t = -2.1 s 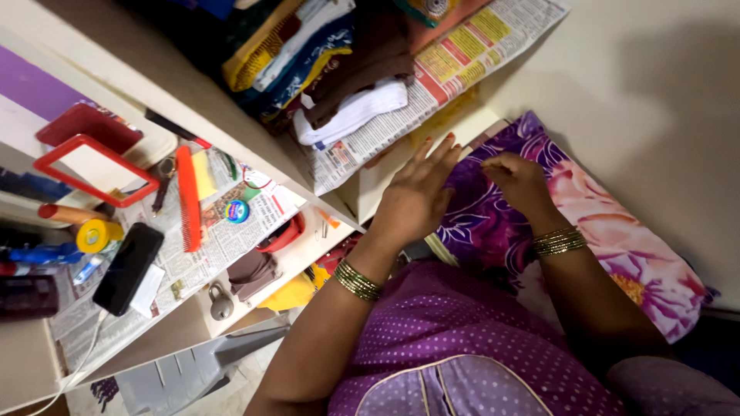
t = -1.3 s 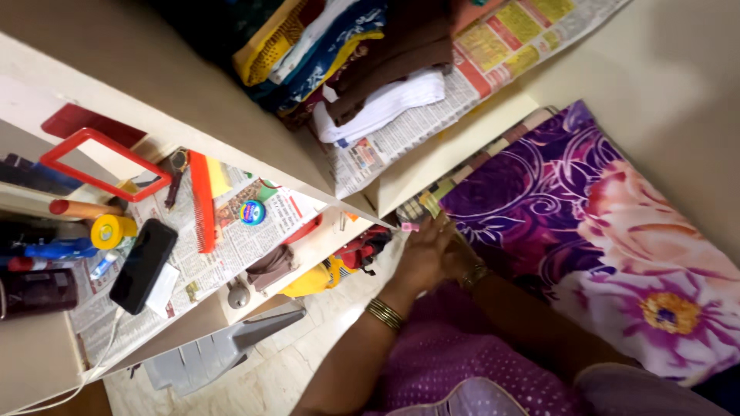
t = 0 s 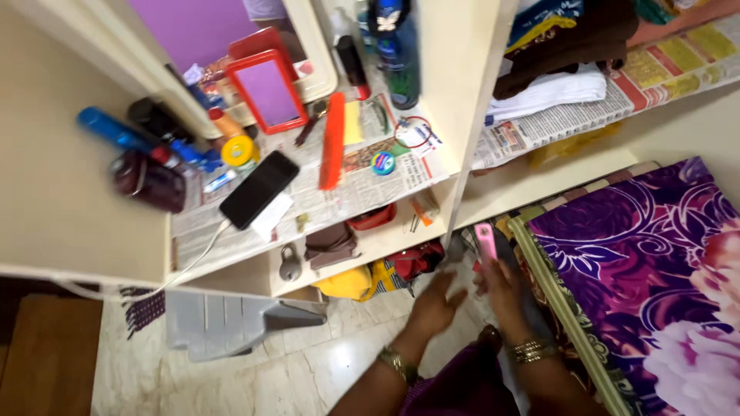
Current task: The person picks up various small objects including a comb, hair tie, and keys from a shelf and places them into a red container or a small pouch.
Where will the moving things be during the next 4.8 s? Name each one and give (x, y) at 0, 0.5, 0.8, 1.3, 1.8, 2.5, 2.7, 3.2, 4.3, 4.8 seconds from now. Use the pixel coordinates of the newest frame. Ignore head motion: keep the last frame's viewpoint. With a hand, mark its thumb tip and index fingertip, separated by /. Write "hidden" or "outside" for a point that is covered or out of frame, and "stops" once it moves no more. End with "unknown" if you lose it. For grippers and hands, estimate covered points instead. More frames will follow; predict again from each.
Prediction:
pink comb: (487, 246) (342, 279) (308, 276) (330, 187) (367, 139) (345, 143) (346, 145) hidden (304, 171) (304, 171)
large red-orange comb: (332, 141) (332, 141) (332, 141) (332, 141) (327, 138) (318, 145) (313, 141) (328, 135) (325, 144) (325, 144)
left hand: (464, 295)/(456, 271) (320, 276)/(325, 275) (269, 288)/(269, 287) (327, 230)/(324, 225) (347, 186)/(337, 163) (316, 186)/(315, 160) (309, 188)/(307, 159) (314, 191)/(314, 159) (329, 202)/(319, 180) (323, 198)/(316, 179)
right hand: (493, 263)/(481, 271) (367, 291)/(368, 300) (340, 275)/(338, 277) (338, 188)/(336, 190) (368, 139)/(375, 124) (345, 147)/(353, 133) (349, 152)/(357, 129) (345, 139)/(344, 141) (300, 135)/(308, 118) (325, 133)/(332, 127)

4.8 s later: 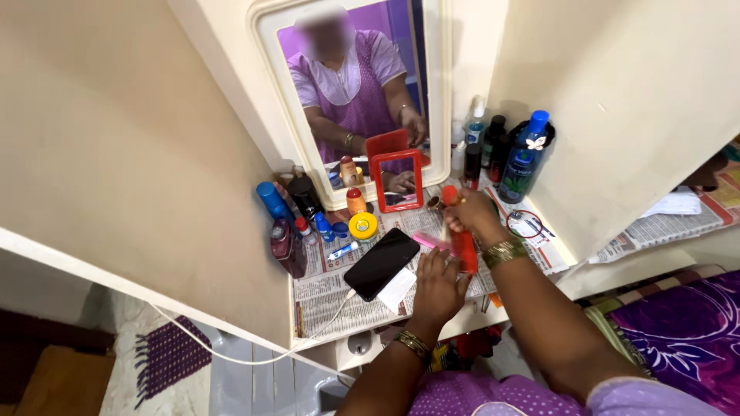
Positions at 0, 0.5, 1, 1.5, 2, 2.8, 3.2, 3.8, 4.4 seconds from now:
wristwatch with brown strap: (436, 203) (450, 204) (501, 201) outside outside outside outside outside outside
left hand: (469, 277)/(458, 257) (462, 224)/(468, 223) (533, 222)/(539, 222) outside outside outside outside outside outside
right hand: (449, 211)/(454, 206) (481, 229)/(478, 222) (544, 232)/(539, 225) outside outside outside outside outside outside

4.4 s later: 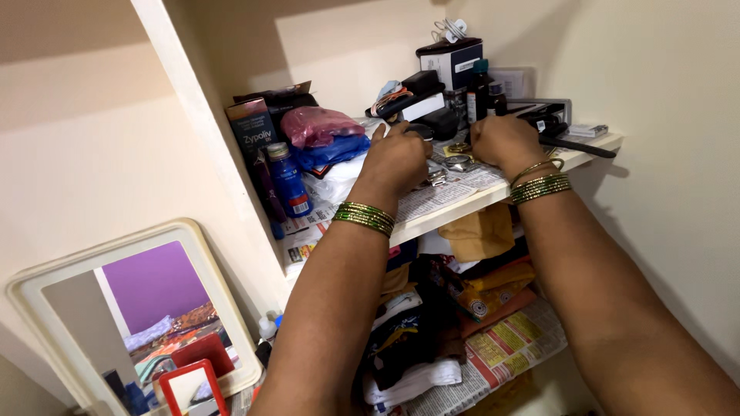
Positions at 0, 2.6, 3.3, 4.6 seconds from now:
dark green hair clip: hidden hidden (306, 392) outside
left hand: (414, 162)/(429, 156) outside outside outside
right hand: (480, 147)/(473, 145) (388, 330)/(387, 332) (326, 405)/(319, 402) outside

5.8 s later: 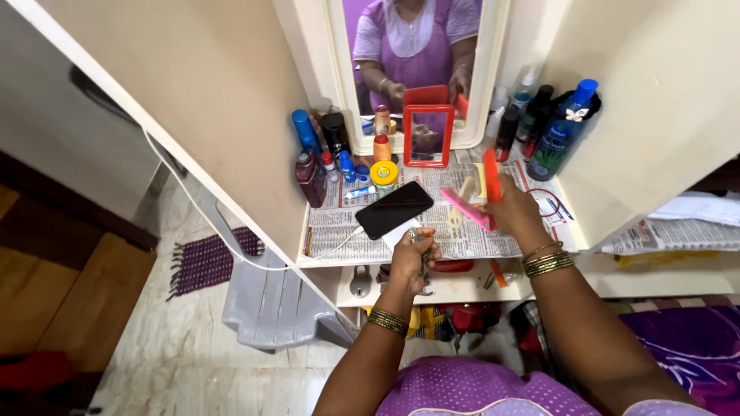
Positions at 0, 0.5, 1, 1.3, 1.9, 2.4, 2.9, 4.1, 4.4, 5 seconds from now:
pink comb: (465, 208) (452, 202) (458, 206) (467, 186) (452, 186) (485, 174) (490, 157) (517, 167) (492, 170) (485, 175)
large red-orange comb: (491, 185) (434, 203) (434, 216) (424, 214) (437, 205) (432, 201) (433, 197) (460, 183) (461, 182) (465, 174)
cream comb: (466, 193) (466, 193) (466, 193) (466, 201) (464, 175) hidden hidden (523, 163) (518, 168) (508, 178)
small yellow fine-tooth comb: (480, 179) (480, 179) (480, 179) (480, 179) (480, 179) (480, 179) (483, 176) (498, 188) (479, 192) (475, 191)
dark green hair clip: (421, 254) (429, 226) (417, 221) (405, 219) (424, 213) (422, 212) (423, 212) (439, 228) (443, 233) (444, 232)
left hand: (430, 236)/(433, 232) (444, 220)/(447, 222) (432, 219)/(432, 224) (419, 222)/(420, 224) (436, 216)/(436, 218) (433, 215)/(433, 217) (434, 216)/(435, 218) (443, 245)/(441, 219) (446, 249)/(440, 215) (453, 248)/(443, 215)
right hand: (488, 205)/(505, 170) (459, 232)/(459, 209) (471, 221)/(476, 211) (468, 206)/(479, 193) (451, 202)/(467, 189) (484, 192)/(490, 182) (475, 186)/(501, 164) (498, 193)/(508, 186) (477, 197)/(488, 193) (478, 189)/(484, 195)

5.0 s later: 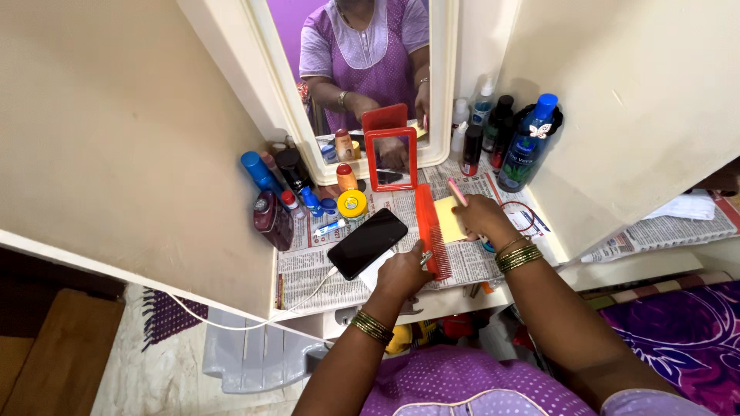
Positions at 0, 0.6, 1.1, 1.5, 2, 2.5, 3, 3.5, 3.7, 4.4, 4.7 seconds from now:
pink comb: (459, 194) (465, 207) (438, 217) (431, 233) (427, 241) (445, 231) (465, 225) stops
cream comb: (483, 198) (474, 209) (459, 220) (458, 220) (450, 223) stops
dark green hair clip: (424, 259) (418, 259) (420, 216) (415, 226) (414, 232) (427, 223) (420, 224) (424, 243) (422, 243) (413, 250) (426, 257)
left hand: (435, 278)/(421, 243) (432, 265)/(419, 243) (439, 216)/(435, 219) (428, 230)/(419, 236) (428, 237)/(426, 237) (444, 229)/(440, 233) (434, 223)/(433, 231) (429, 223)/(439, 228) (426, 221)/(439, 226) (416, 231)/(421, 223) (430, 239)/(435, 232)
right hand: (454, 211)/(460, 214) (463, 206)/(467, 199) (448, 215)/(444, 209) (455, 209)/(456, 210) (451, 216)/(457, 213) (454, 220)/(449, 213) (468, 216)/(468, 210) (469, 218)/(470, 210) (471, 218)/(470, 208) (504, 223)/(503, 221) (487, 258)/(485, 232)

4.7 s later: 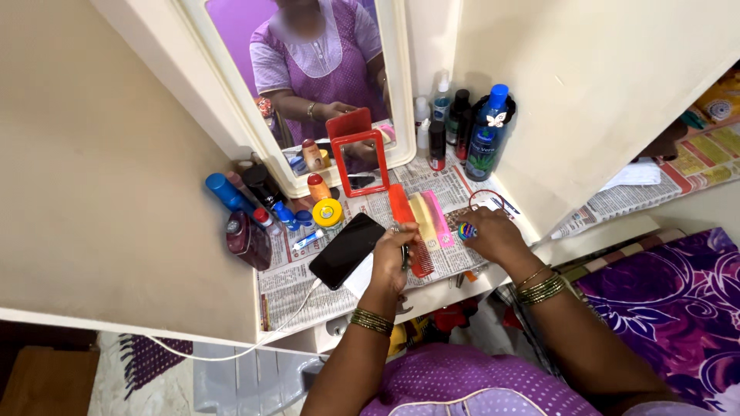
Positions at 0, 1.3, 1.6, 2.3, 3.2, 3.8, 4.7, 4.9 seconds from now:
small round blue tin: (467, 231) (424, 236) (423, 231) (421, 233) (406, 226) (400, 226) (398, 207) (405, 196)
thin red bangle: (487, 203) (487, 203) (487, 203) (493, 205) (423, 226) hidden hidden hidden
black hair tie with white butterfly: (496, 118) (496, 118) (496, 118) (496, 118) (496, 118) (498, 114) (482, 57) (420, 120)
dark green hair clip: (406, 252) (413, 260) (416, 259) (414, 257) (407, 252) (401, 253) (396, 235) (402, 225)
left hand: (408, 234)/(413, 227) (416, 231)/(426, 234) (418, 227)/(424, 231) (413, 229)/(420, 232) (397, 223)/(410, 222) (388, 223)/(407, 223) (386, 205)/(402, 205) (393, 195)/(408, 195)
right hand: (465, 246)/(460, 221) (479, 209)/(486, 208) (438, 235)/(437, 229) (493, 218)/(495, 221) (429, 237)/(434, 234) (497, 134)/(501, 110) (487, 77)/(492, 74) (437, 136)/(438, 131)

